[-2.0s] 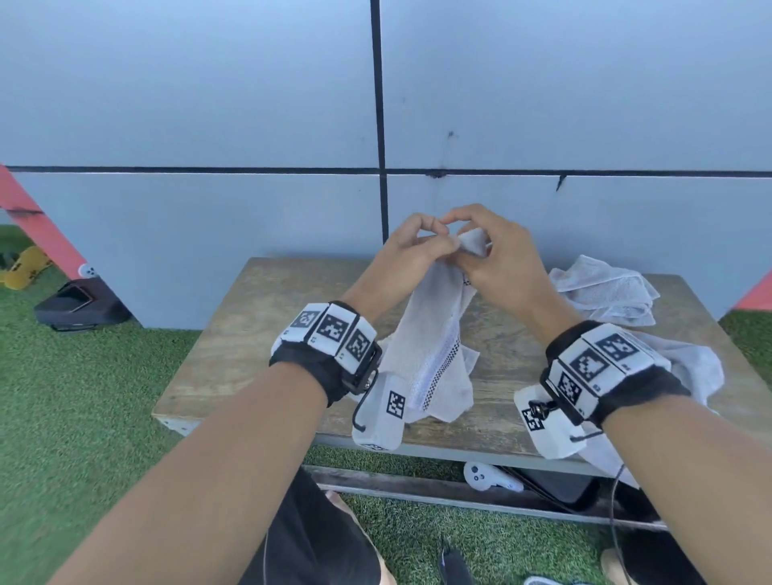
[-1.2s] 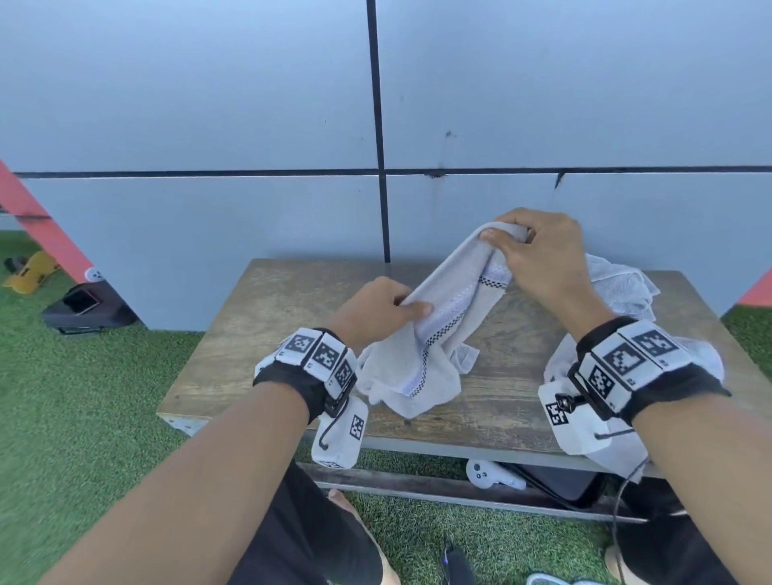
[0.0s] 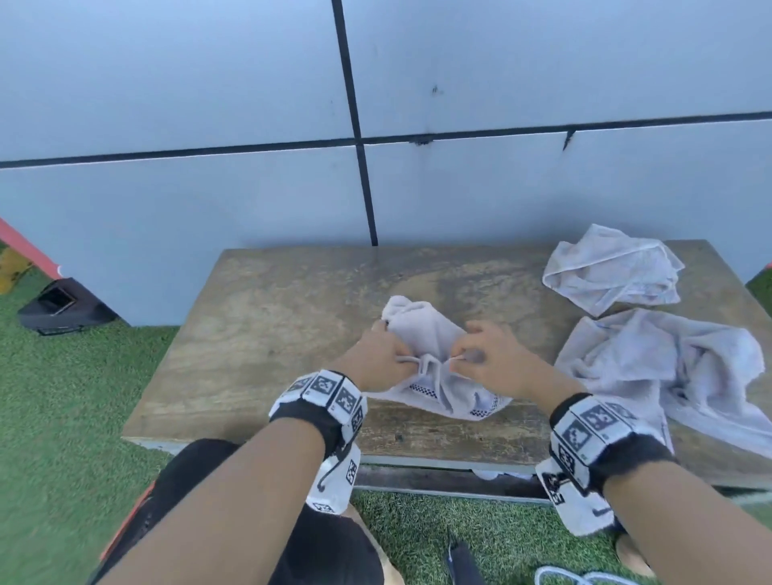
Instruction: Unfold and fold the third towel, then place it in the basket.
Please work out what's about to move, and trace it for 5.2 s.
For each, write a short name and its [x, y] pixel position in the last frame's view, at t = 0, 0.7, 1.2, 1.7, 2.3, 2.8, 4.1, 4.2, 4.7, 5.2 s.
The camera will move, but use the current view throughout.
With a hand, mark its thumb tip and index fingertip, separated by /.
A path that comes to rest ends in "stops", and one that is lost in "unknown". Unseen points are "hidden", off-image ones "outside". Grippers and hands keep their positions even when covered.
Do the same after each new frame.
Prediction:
white towel with checkered stripe: [432, 362] [448, 185] [432, 148] [408, 204] [430, 189] [459, 201] [442, 189] [439, 197] [432, 187] [440, 207]
left hand: [416, 361]/[394, 378] [363, 137]/[352, 164] [348, 98]/[358, 117] [351, 150]/[358, 167] [359, 142]/[362, 164] [371, 164]/[366, 186] [356, 142]/[344, 167] [354, 156]/[345, 179] [345, 139]/[344, 150] [341, 186]/[339, 201]
right hand: [451, 366]/[455, 375] [532, 129]/[535, 140] [516, 92]/[516, 101] [455, 229]/[453, 237] [518, 145]/[517, 153] [552, 150]/[555, 155] [545, 129]/[546, 135] [534, 145]/[534, 152] [528, 132]/[528, 136] [548, 182]/[548, 187]

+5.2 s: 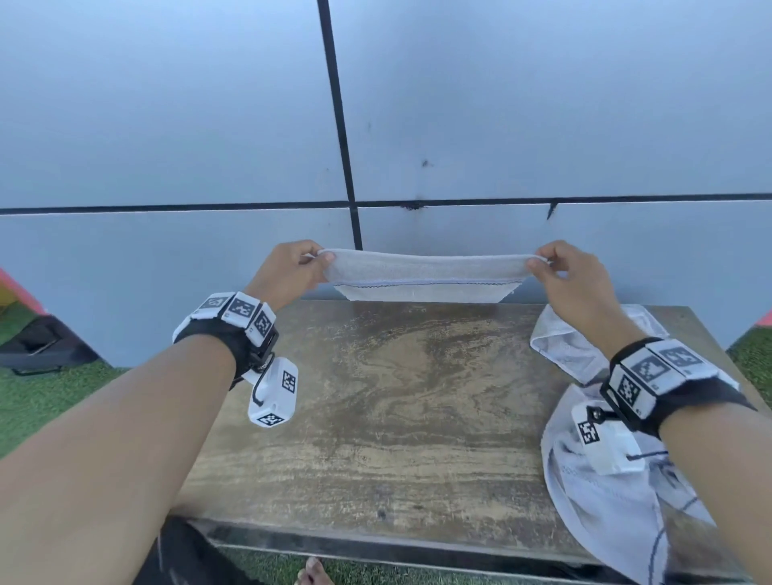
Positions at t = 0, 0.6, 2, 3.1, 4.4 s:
white towel with checkered stripe: [428, 277] [436, 364] [432, 415] [425, 336] [418, 416]
left hand: [332, 254]/[329, 267] [292, 321]/[293, 338] [345, 321]/[348, 327] [333, 252]/[330, 263] [314, 476]/[311, 474]
right hand: [532, 259]/[533, 263] [590, 346]/[593, 356] [514, 322]/[513, 329] [531, 259]/[535, 273] [532, 479]/[543, 477]

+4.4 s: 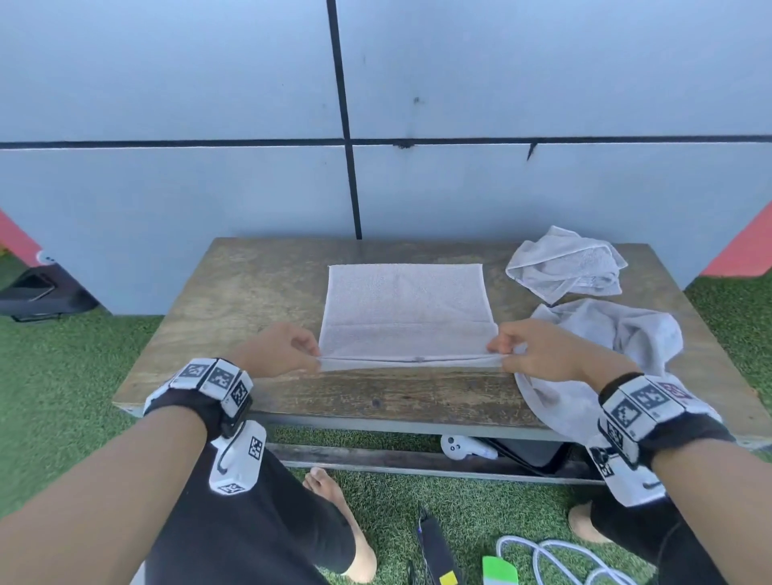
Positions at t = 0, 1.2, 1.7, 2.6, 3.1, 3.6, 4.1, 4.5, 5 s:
white towel with checkered stripe: [408, 316] [411, 329] [412, 330] [405, 318] [405, 319] [405, 326] [404, 332] stops
left hand: [319, 367]/[316, 365] [340, 285]/[337, 285] [342, 292]/[337, 291] [326, 333]/[310, 338] [319, 328]/[299, 334] [321, 334]/[309, 334] [402, 320]/[399, 293] [393, 321]/[390, 295] [344, 325]/[336, 302]
right hand: [501, 364]/[510, 359] [477, 290]/[480, 293] [474, 294]/[481, 294] [486, 333]/[495, 331] [493, 333]/[513, 342] [487, 353]/[505, 353] [410, 319]/[412, 292] [413, 323]/[419, 294] [421, 332]/[434, 303]

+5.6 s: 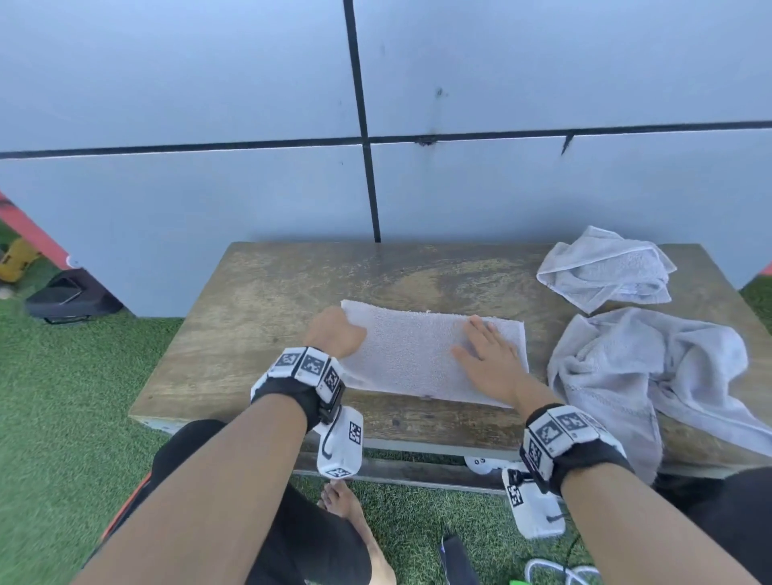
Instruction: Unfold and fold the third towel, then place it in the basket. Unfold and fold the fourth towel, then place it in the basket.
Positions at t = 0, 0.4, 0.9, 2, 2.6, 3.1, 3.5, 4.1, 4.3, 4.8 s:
white towel with checkered stripe: [425, 353] [479, 352] [483, 356] [330, 309] outside outside outside outside outside hidden
left hand: [355, 331]/[348, 330] [493, 292]/[473, 298] [465, 344]/[460, 318] [284, 321]/[277, 291] outside outside outside [8, 392]/[24, 400] [196, 311]/[199, 326] [545, 359]/[537, 360]
right hand: [454, 347]/[466, 321] [526, 290]/[497, 315] [514, 348]/[535, 316] [361, 323]/[353, 300] [11, 575]/[9, 531] outside outside outside [213, 294]/[203, 312] [640, 345]/[640, 340]

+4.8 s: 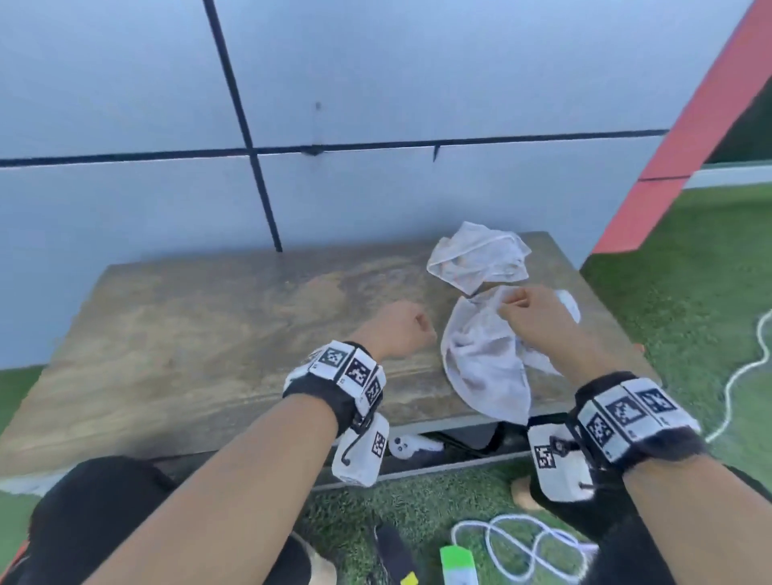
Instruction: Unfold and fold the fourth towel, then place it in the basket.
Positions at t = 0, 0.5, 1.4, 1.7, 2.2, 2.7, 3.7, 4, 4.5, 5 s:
white towel with checkered stripe: [495, 347] [513, 339] [373, 266] [354, 278] [368, 337] [346, 353] [320, 177] [317, 174] [329, 196] [342, 228]
left hand: [433, 334]/[428, 337] [450, 358]/[452, 354] [288, 190]/[265, 197] [187, 175]/[200, 189] [292, 290]/[284, 314] [326, 335]/[305, 355] [235, 124]/[231, 148] [243, 126]/[252, 133] [241, 163]/[226, 186] [235, 212]/[232, 239]
right hand: [501, 311]/[501, 307] [503, 360]/[499, 357] [447, 188]/[428, 181] [394, 213]/[405, 222] [434, 296]/[449, 313] [390, 325]/[391, 344] [392, 130]/[386, 143] [390, 120]/[383, 131] [406, 171]/[408, 190] [443, 210]/[466, 232]

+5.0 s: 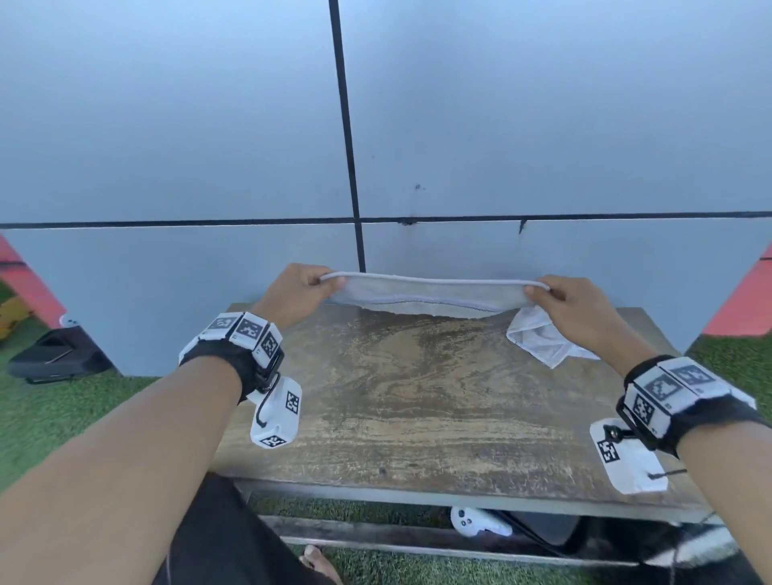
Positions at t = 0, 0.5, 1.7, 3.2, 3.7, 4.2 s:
white towel with checkered stripe: [432, 296] [429, 416] [428, 387] [429, 407] [427, 411] [427, 414]
left hand: [345, 276]/[338, 297] [332, 435]/[331, 444] [359, 309]/[358, 313] [346, 371]/[344, 364] [343, 423]/[342, 417] [344, 439]/[346, 428]
right hand: [530, 287]/[552, 310] [544, 447]/[534, 466] [488, 310]/[492, 317] [522, 367]/[516, 363] [525, 427]/[516, 420] [518, 447]/[513, 432]

